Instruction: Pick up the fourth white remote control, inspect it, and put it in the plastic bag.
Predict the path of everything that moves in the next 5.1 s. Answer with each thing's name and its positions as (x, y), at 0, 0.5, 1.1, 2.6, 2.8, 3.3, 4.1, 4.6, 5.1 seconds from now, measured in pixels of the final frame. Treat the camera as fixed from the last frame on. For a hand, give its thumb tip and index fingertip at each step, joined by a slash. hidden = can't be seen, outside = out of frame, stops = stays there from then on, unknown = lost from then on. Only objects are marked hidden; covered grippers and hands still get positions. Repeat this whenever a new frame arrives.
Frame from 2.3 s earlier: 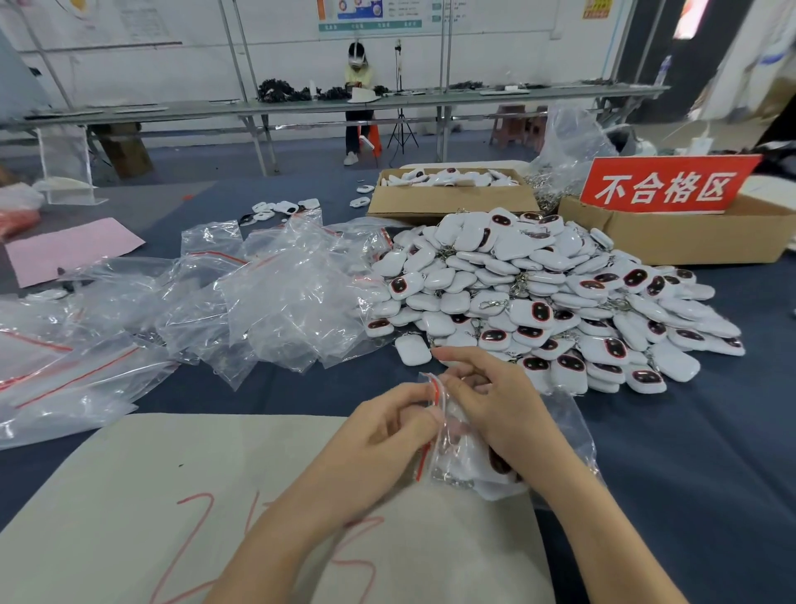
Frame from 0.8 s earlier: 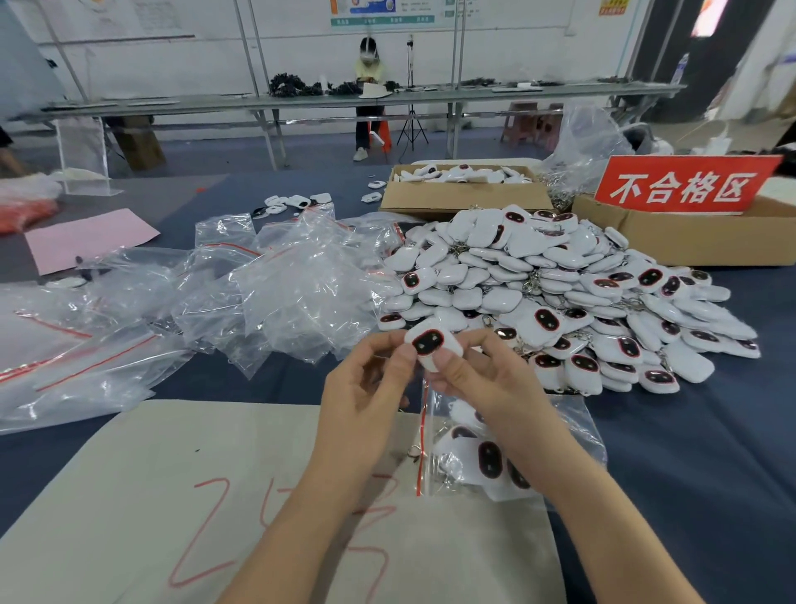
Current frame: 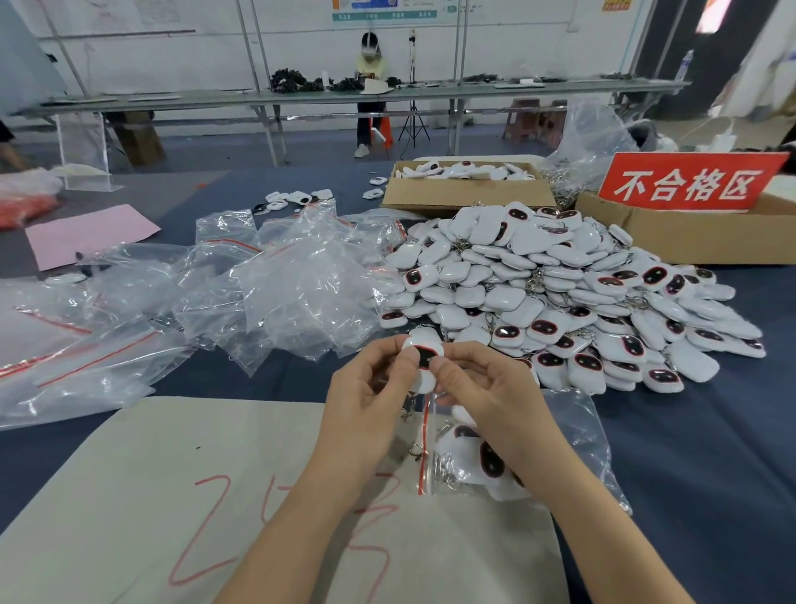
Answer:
white remote control: (423, 361) (433, 356) (431, 354) (429, 358) (429, 357) (395, 381) (472, 424) (465, 416) (465, 416)
white remote control: hidden hidden hidden hidden hidden hidden hidden (516, 372) (466, 332)
left hand: (413, 348)/(428, 341) (434, 366)/(440, 336) (431, 364)/(434, 334) (416, 357)/(421, 334) (413, 352)/(419, 339) (380, 357)/(400, 369) (420, 424)/(467, 429) (374, 404)/(425, 399) (439, 361)/(455, 356)
right hand: (433, 365)/(430, 357) (446, 350)/(438, 350) (447, 349)/(439, 347) (445, 357)/(430, 334) (445, 351)/(432, 327) (472, 342)/(459, 344) (452, 372)/(439, 355) (503, 368)/(510, 337) (450, 356)/(474, 290)

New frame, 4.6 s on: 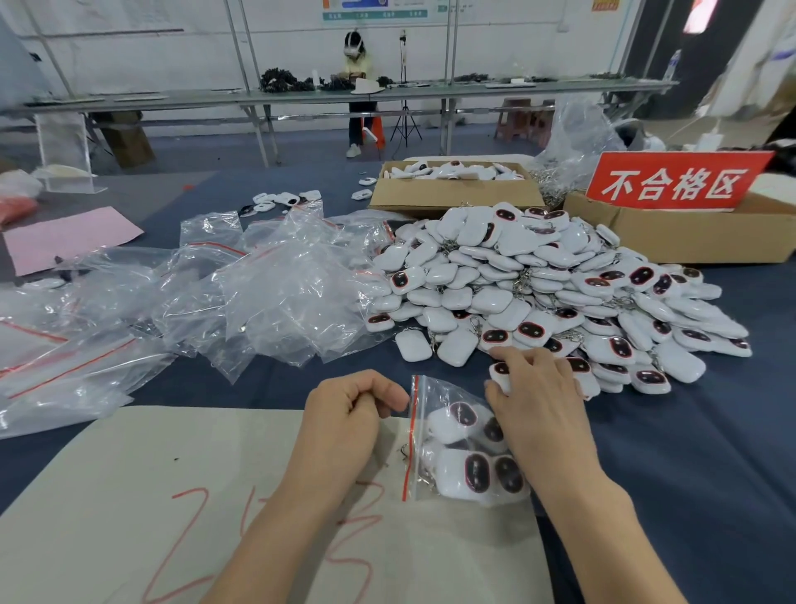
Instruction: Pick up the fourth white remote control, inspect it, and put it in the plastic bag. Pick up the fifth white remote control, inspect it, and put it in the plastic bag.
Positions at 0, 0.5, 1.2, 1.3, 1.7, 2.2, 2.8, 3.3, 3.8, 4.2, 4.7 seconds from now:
white remote control: (502, 375) (448, 337) (412, 372) (412, 372) (416, 370) (415, 365) (415, 360) (420, 361) (411, 363) (418, 364) (384, 398)
left hand: (358, 410)/(408, 405) (421, 367)/(437, 361) (403, 365)/(420, 367) (405, 367)/(419, 371) (407, 364)/(428, 359) (417, 374)/(431, 346) (407, 366)/(420, 342) (420, 370)/(422, 351) (403, 370)/(412, 349) (398, 359)/(415, 340) (374, 378)/(382, 397)
right hand: (489, 372)/(497, 339) (434, 361)/(456, 293) (421, 363)/(416, 348) (422, 365)/(416, 349) (426, 361)/(422, 351) (428, 357)/(422, 346) (428, 360)/(419, 340) (435, 367)/(429, 357) (427, 369)/(419, 348) (431, 363)/(422, 334) (448, 364)/(436, 362)

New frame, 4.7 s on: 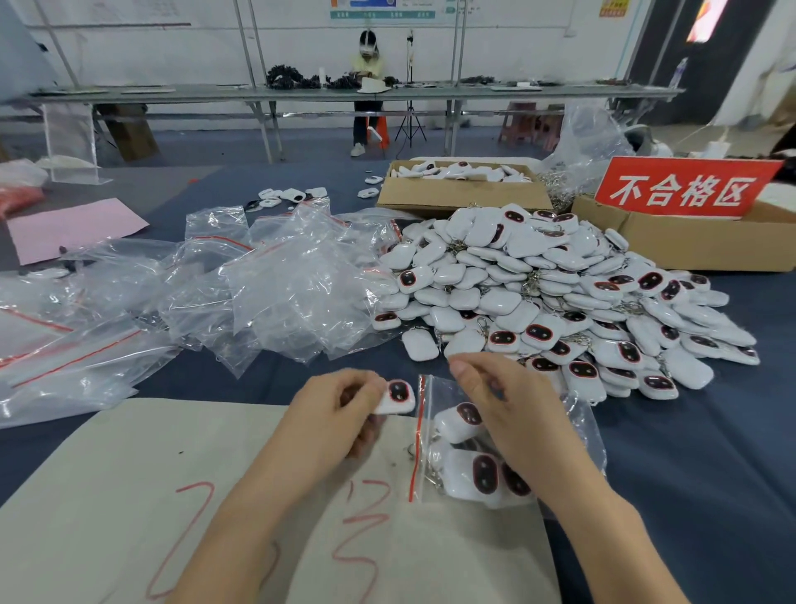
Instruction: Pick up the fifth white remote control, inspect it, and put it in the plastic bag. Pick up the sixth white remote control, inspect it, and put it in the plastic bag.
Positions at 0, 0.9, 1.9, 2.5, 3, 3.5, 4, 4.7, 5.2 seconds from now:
white remote control: (391, 396) (465, 419) (468, 416) hidden hidden hidden hidden hidden hidden
white remote control: (545, 372) (545, 372) (537, 353) (451, 363) (425, 360) (420, 366) (425, 366) (426, 361) (430, 367)
left hand: (381, 376)/(390, 396) (413, 437)/(466, 417) (359, 392)/(395, 388) (428, 373)/(429, 338) (421, 359)/(432, 350) (421, 360)/(424, 369) (433, 376)/(437, 362) (429, 364)/(438, 349) (419, 373)/(429, 352)
right hand: (457, 364)/(445, 362) (453, 370)/(439, 375) (522, 359)/(535, 345) (456, 376)/(452, 366) (434, 361)/(427, 328) (437, 370)/(426, 340) (437, 357)/(431, 331) (442, 358)/(433, 330) (426, 374)/(421, 359)

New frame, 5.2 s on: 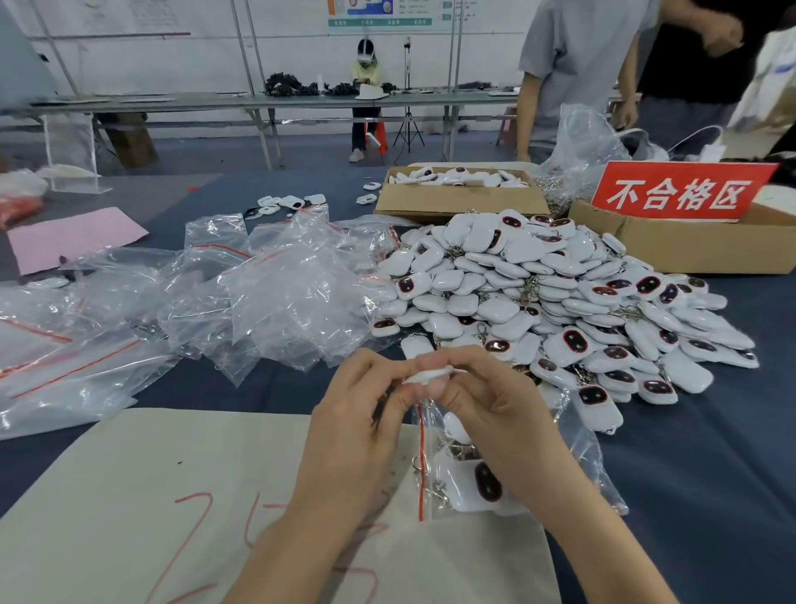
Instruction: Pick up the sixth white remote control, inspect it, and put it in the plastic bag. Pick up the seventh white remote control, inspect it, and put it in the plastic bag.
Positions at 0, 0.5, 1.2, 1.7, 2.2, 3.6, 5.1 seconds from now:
white remote control: (430, 375) (425, 366) (417, 372) (391, 371) (445, 430) hidden hidden
white remote control: hidden hidden hidden hidden hidden (429, 354) (423, 374)
left hand: (419, 381)/(430, 360) (432, 370)/(427, 350) (404, 362)/(418, 356) (381, 357)/(398, 383) (425, 415)/(429, 415) (436, 374)/(437, 378) (420, 376)/(432, 354)
right hand: (427, 381)/(422, 366) (443, 381)/(434, 378) (426, 379)/(419, 352) (473, 344)/(450, 349) (441, 386)/(440, 398) (423, 393)/(418, 347) (433, 367)/(422, 360)

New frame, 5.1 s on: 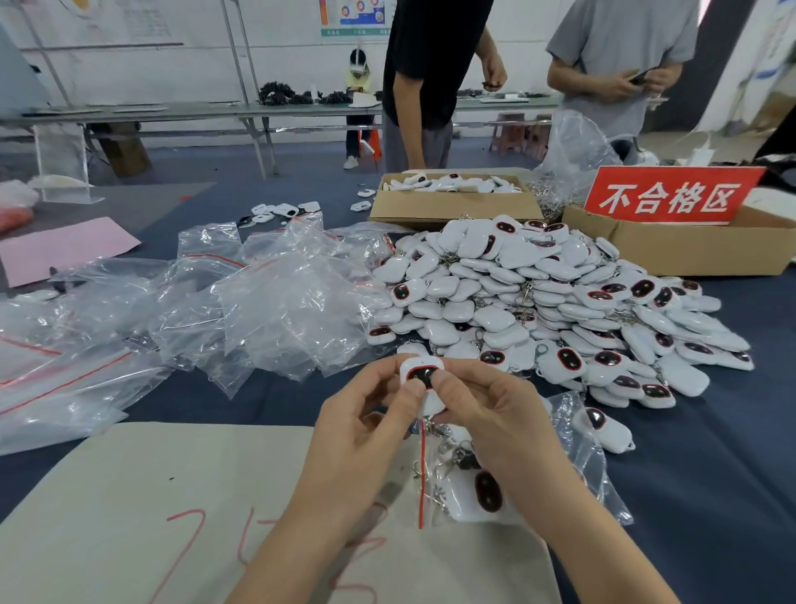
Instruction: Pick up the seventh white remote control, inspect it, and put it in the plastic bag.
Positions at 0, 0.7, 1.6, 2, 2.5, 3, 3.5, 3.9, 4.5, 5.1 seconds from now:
white remote control: (423, 382) (425, 375) (424, 373) (422, 387) (408, 376) (422, 382) (380, 394) (385, 409) (390, 415) (396, 422)
left hand: (420, 384)/(432, 362) (424, 389)/(425, 356) (417, 375)/(421, 355) (415, 387)/(414, 363) (394, 362)/(395, 351) (411, 381)/(426, 363) (356, 368)/(383, 401) (364, 377)/(393, 400) (370, 379)/(397, 408) (376, 384)/(401, 416)
right hand: (433, 375)/(422, 369) (438, 371)/(427, 355) (442, 386)/(433, 381) (437, 379)/(419, 362) (421, 396)/(407, 369) (444, 379)/(432, 363) (616, 340)/(605, 311) (607, 343)/(599, 314) (603, 345)/(594, 318) (599, 344)/(589, 317)

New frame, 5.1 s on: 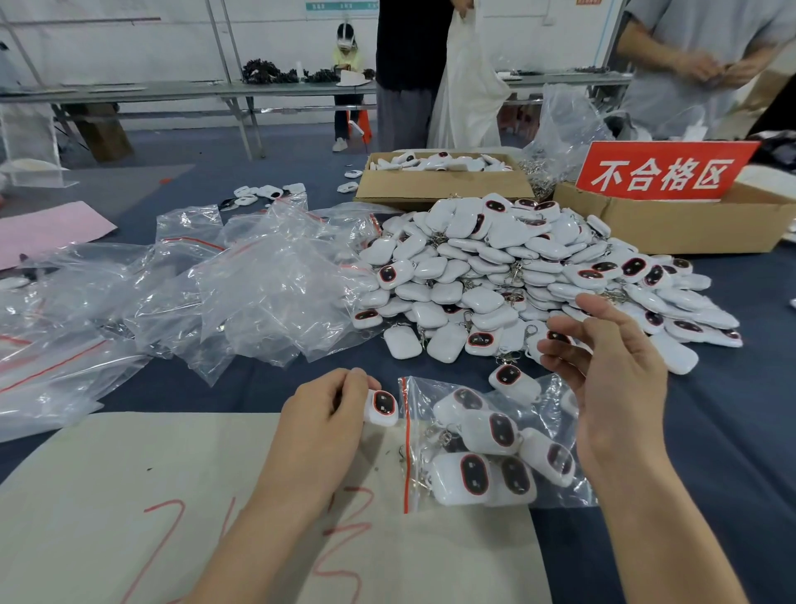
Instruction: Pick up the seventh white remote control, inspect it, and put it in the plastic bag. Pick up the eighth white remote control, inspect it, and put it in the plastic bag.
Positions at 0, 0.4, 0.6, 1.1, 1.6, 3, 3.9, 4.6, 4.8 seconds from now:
white remote control: (378, 407) (385, 412) (399, 423) (441, 425) hidden hidden hidden hidden hidden
white remote control: (515, 382) (515, 382) (515, 382) (515, 382) (515, 382) (409, 358) (398, 369) (405, 362) (405, 363)
left hand: (357, 369)/(382, 401) (370, 374)/(392, 400) (388, 403)/(418, 404) (428, 427)/(450, 426) (433, 409)/(426, 436) (403, 358)/(410, 356) (391, 362)/(404, 364) (408, 373)/(418, 341) (411, 374)/(419, 343)
right hand: (585, 323)/(575, 296) (577, 324)/(566, 299) (488, 342)/(466, 329) (424, 383)/(406, 370) (421, 379)/(401, 366) (415, 355)/(405, 327) (414, 359)/(403, 355) (422, 352)/(409, 345) (423, 354)/(411, 347)

